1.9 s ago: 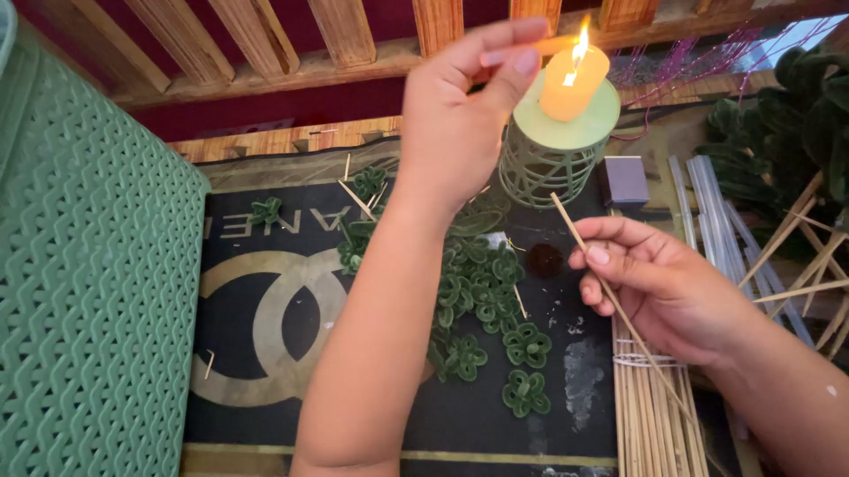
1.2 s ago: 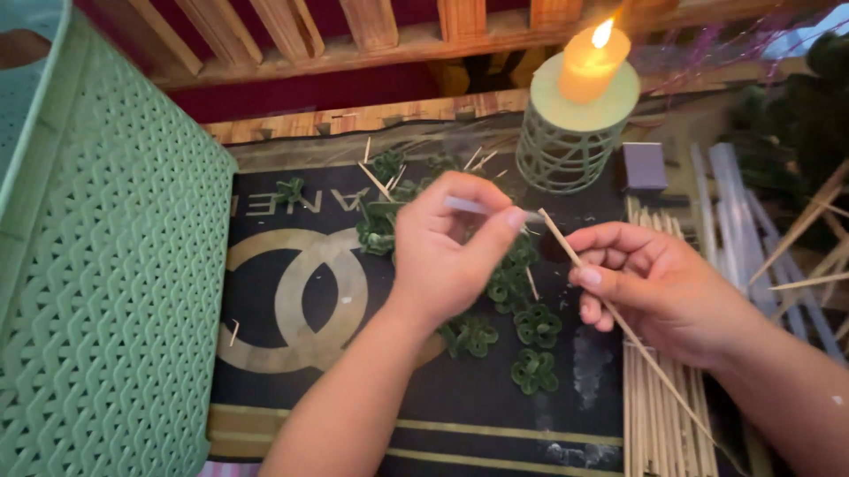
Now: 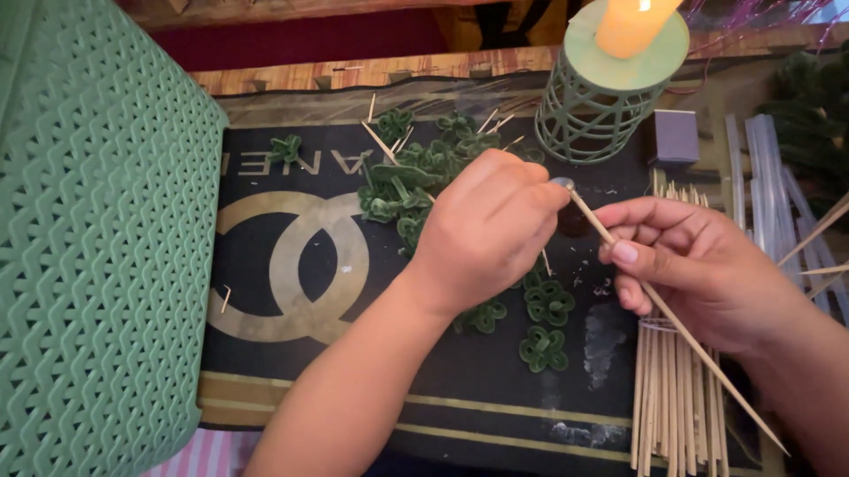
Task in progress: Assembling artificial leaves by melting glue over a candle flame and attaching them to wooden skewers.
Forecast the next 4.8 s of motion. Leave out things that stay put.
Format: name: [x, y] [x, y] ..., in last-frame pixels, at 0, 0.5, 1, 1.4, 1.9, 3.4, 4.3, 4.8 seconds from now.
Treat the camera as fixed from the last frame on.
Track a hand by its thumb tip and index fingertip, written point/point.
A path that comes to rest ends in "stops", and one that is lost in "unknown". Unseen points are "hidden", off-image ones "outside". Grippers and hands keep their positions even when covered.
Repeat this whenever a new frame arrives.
translucent glue stick: [552, 186] [518, 142] [495, 113] [466, 72] [500, 122] [532, 154] [577, 174] [333, 125]
wooden skewer: [674, 319] [672, 301] [661, 309] [667, 308] [668, 288] [675, 269] [716, 303] [688, 308]
green pipe-cleaner leaf: [513, 167] [513, 167] [513, 167] [485, 138] [545, 196] [588, 224] [642, 188] [608, 179]
left hand: [550, 192]/[560, 195] [487, 153]/[494, 158] [503, 177]/[512, 142] [490, 153]/[472, 124] [542, 200]/[477, 158] [581, 228]/[513, 188] [635, 272]/[570, 223] [353, 107]/[357, 91]
right hand: [619, 254]/[593, 223] [636, 247]/[615, 213] [619, 257]/[596, 222] [631, 267]/[593, 229] [624, 261]/[602, 234] [626, 259]/[647, 274] [684, 249]/[682, 253] [652, 250]/[656, 229]

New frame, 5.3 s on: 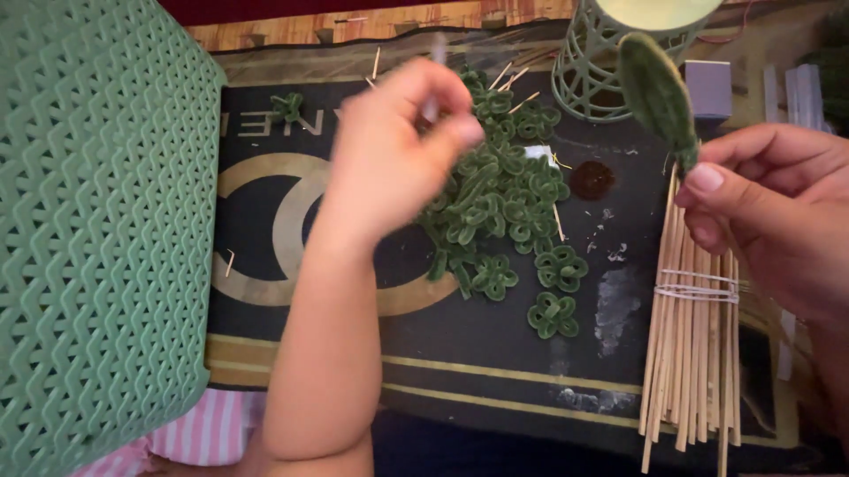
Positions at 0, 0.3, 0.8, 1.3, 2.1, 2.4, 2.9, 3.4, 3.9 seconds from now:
translucent glue stick: [435, 73] [427, 68] [414, 58] [469, 44] outside outside outside stops
wooden skewer: [730, 241] [730, 237] [728, 233] [730, 228] [785, 166] [768, 173] stops
green pipe-cleaner leaf: [658, 95] [663, 86] [658, 84] [656, 73] outside outside stops
left hand: [474, 130]/[466, 115] [451, 161]/[473, 137] [470, 110]/[433, 79] [425, 14]/outside outside outside outside outside outside
right hand: [698, 174]/[693, 165] [698, 171]/[701, 156] [703, 167]/[696, 152] [707, 192]/[695, 140] [786, 116]/[812, 94] [772, 124]/[790, 99] [778, 120]/[799, 98] stops

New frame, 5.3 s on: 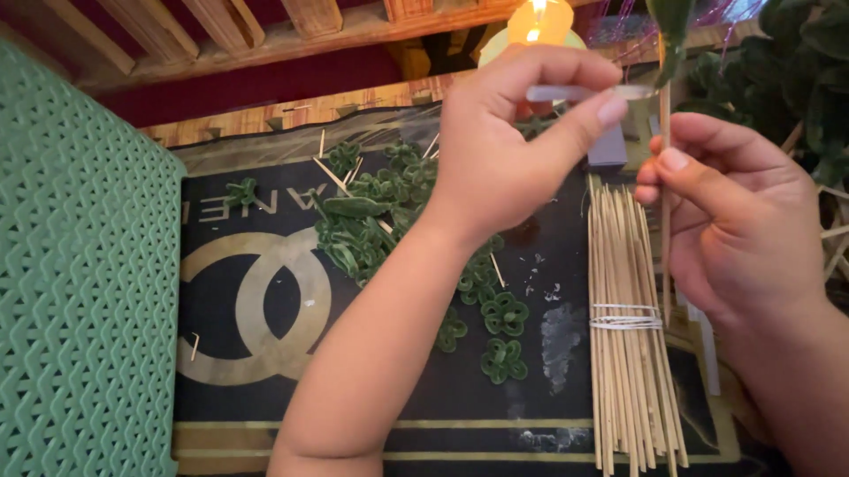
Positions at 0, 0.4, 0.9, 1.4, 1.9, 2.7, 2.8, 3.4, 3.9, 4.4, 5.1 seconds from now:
translucent glue stick: [588, 94] [620, 126] [659, 117] [624, 123] [619, 128] [265, 21] [222, 75] [337, 152] [288, 158] [429, 218] [312, 172]
wooden skewer: [665, 186] [665, 189] [668, 191] [667, 193] [667, 193] [651, 234] [645, 242] [636, 248] [592, 263] [581, 261] [564, 231]
green pipe-cleaner leaf: [671, 24] [669, 26] [681, 26] [680, 29] [673, 25] [634, 33] [619, 42] [589, 73] [491, 144] [455, 179] hidden
green pipe-cleaner leaf: [354, 207] [354, 207] [354, 207] [354, 207] [354, 207] [354, 207] [354, 207] [353, 208] [363, 189] [481, 249] [454, 191]
left hand: [614, 102]/[610, 77] [643, 119]/[650, 121] [669, 131]/[649, 129] [654, 111]/[608, 144] [640, 108]/[577, 149] [247, 57]/[229, 15] [226, 105]/[202, 67] [354, 219]/[328, 195] [345, 191]/[285, 205] [458, 240]/[410, 258] [425, 209]/[337, 204]
right hand: [660, 155]/[675, 127] [664, 151]/[698, 148] [672, 149]/[707, 148] [670, 152]/[705, 153] [667, 161]/[715, 170] [657, 205]/[693, 200] [652, 210]/[682, 200] [641, 222]/[657, 202] [574, 241]/[594, 228] [552, 256]/[559, 240] [549, 232]/[570, 210]

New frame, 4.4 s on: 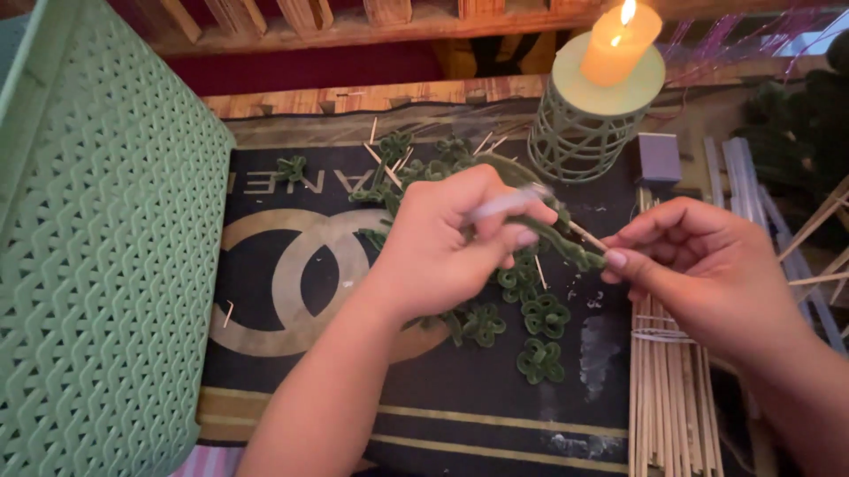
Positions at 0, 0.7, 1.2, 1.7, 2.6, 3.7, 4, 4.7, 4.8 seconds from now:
translucent glue stick: [504, 205] [417, 141] [459, 191] [552, 226] [573, 191] [559, 182] [564, 192] [557, 167] [556, 165]
wooden skewer: [637, 269] [627, 236] [607, 271] [601, 284] [634, 276] [620, 270] stops
green pipe-cleaner leaf: [554, 241] [557, 176] [519, 209] [536, 227] [561, 253] [558, 249] [552, 243] [560, 242] [561, 240]
left hand: [528, 232]/[483, 242] [521, 190]/[433, 177] [491, 201]/[493, 200] [514, 247]/[500, 245] [547, 237]/[525, 236] [548, 236]/[510, 219] [536, 266]/[517, 229] [540, 265]/[520, 223] [539, 259]/[519, 221]
right hand: [606, 261]/[615, 247] [609, 236]/[635, 216] [589, 270]/[593, 252] [584, 281]/[594, 255] [580, 277]/[606, 270] [594, 286]/[615, 264] [591, 282]/[611, 259] [599, 265]/[621, 263] [600, 264]/[625, 268]

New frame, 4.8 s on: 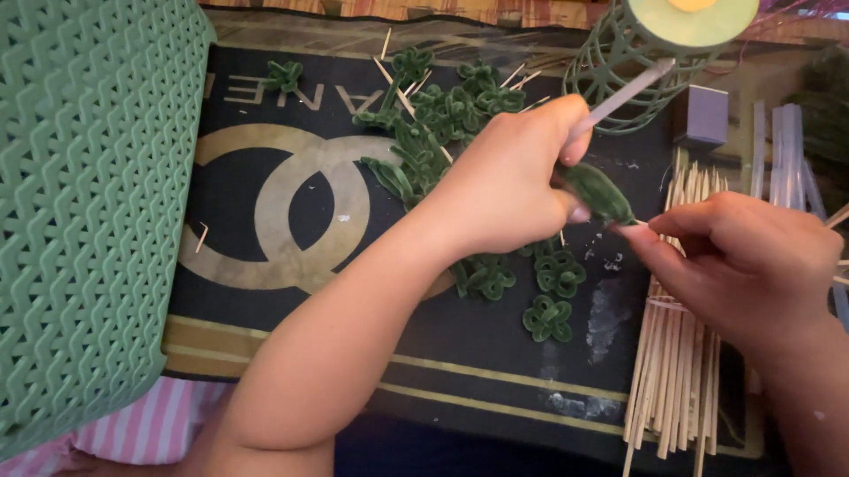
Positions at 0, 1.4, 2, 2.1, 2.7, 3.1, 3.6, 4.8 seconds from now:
translucent glue stick: [621, 98] [662, 148] [630, 87] [641, 66] outside outside outside outside
wooden skewer: [653, 229] [643, 270] [662, 250] [672, 238] [798, 182] [798, 177] [776, 175] [773, 174]
green pipe-cleaner leaf: [597, 193] [601, 265] [590, 233] [593, 194] outside outside outside outside
left hand: [574, 211]/[563, 162] [584, 251]/[587, 198] [625, 200]/[572, 162] [631, 127]/[613, 41] outside outside outside outside
right hand: [629, 226]/[655, 232] [616, 278]/[680, 303] [609, 266]/[637, 242] [627, 241]/[652, 234] [776, 133]/[806, 140] [812, 127]/[806, 109] [786, 131]/[801, 123] [780, 133]/[795, 127]

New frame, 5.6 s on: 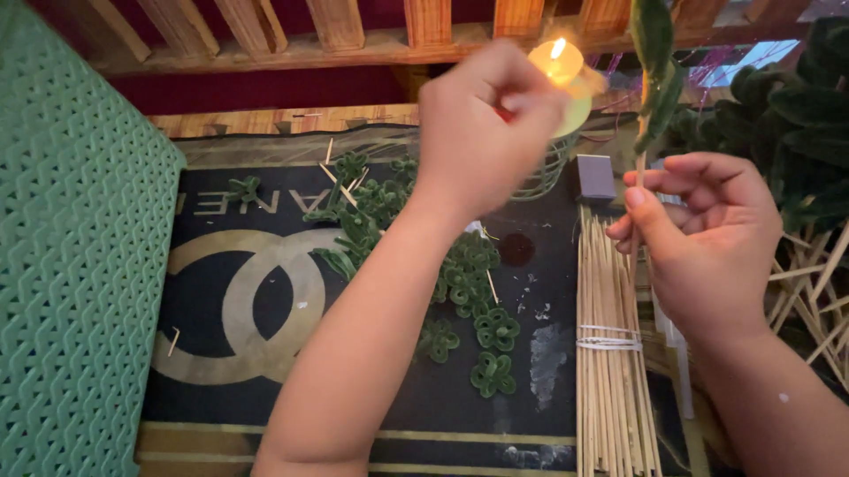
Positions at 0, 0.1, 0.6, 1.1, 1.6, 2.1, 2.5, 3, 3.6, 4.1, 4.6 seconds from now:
translucent glue stick: [550, 95] [585, 135] [602, 147] [616, 158] [617, 163] [613, 183] [612, 186] [476, 136] [400, 215] [407, 234] [462, 239]
wooden skewer: [637, 219] [636, 222] [635, 226] [641, 227] [641, 233] [635, 239] [639, 244] [642, 244] [610, 254] [596, 263] [583, 261]
green pipe-cleaner leaf: [651, 33] [647, 37] [625, 49] [630, 55] [639, 65] [618, 75] [615, 99] [573, 112] [533, 125] [494, 154] [466, 185]
green pipe-cleaner leaf: [662, 103] [660, 104] [649, 102] [655, 95] [653, 97] [645, 102] [660, 106] [679, 129] [582, 145] [544, 168] [518, 192]
green pipe-cleaner leaf: hidden hidden hidden hidden hidden hidden hidden hidden [415, 233] [461, 255] [506, 244]
left hand: [533, 102]/[533, 114] [584, 141]/[579, 151] [605, 179]/[601, 182] [587, 174]/[571, 170] [585, 169]/[555, 190] [592, 187]/[542, 215] [585, 186]/[540, 216] [463, 181]/[452, 172] [426, 247]/[402, 233] [457, 261]/[454, 252] [493, 245]/[484, 248]
right hand: [632, 190]/[670, 175] [632, 190]/[679, 182] [636, 200]/[681, 187] [634, 196]/[692, 189] [635, 196]/[699, 192] [632, 202]/[695, 200] [645, 206]/[707, 206] [655, 201]/[704, 192] [593, 218]/[615, 207] [569, 235]/[568, 218] [556, 255]/[553, 240]

